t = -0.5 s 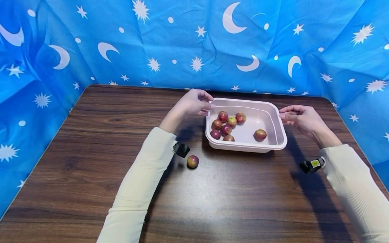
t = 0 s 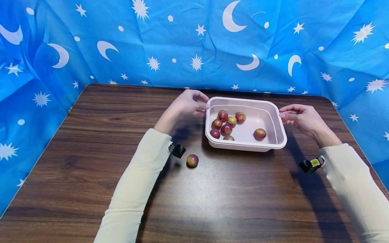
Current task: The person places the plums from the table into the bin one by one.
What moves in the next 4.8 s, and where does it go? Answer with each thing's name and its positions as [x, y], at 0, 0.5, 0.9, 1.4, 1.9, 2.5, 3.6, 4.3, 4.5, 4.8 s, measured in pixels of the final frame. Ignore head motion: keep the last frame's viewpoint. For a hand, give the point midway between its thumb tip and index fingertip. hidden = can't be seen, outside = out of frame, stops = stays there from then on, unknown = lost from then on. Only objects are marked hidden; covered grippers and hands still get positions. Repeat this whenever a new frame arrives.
green and purple plum: [192, 161] [192, 161] [192, 161] [192, 161] [192, 161] [193, 162] [190, 157] [187, 136] [186, 131] [187, 124]
left hand: [206, 104] [199, 112] [195, 121] [194, 133] [193, 145] [194, 156] [190, 150] [185, 130] [184, 124] [185, 117]

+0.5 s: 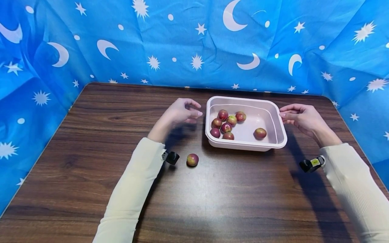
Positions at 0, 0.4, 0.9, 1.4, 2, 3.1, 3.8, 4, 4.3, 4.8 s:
green and purple plum: [192, 160] [192, 160] [192, 160] [192, 160] [193, 161] [190, 156] [187, 135] [186, 130] [187, 124] [190, 115]
left hand: [199, 111] [195, 121] [194, 133] [193, 144] [194, 155] [190, 150] [185, 129] [185, 123] [185, 116] [189, 106]

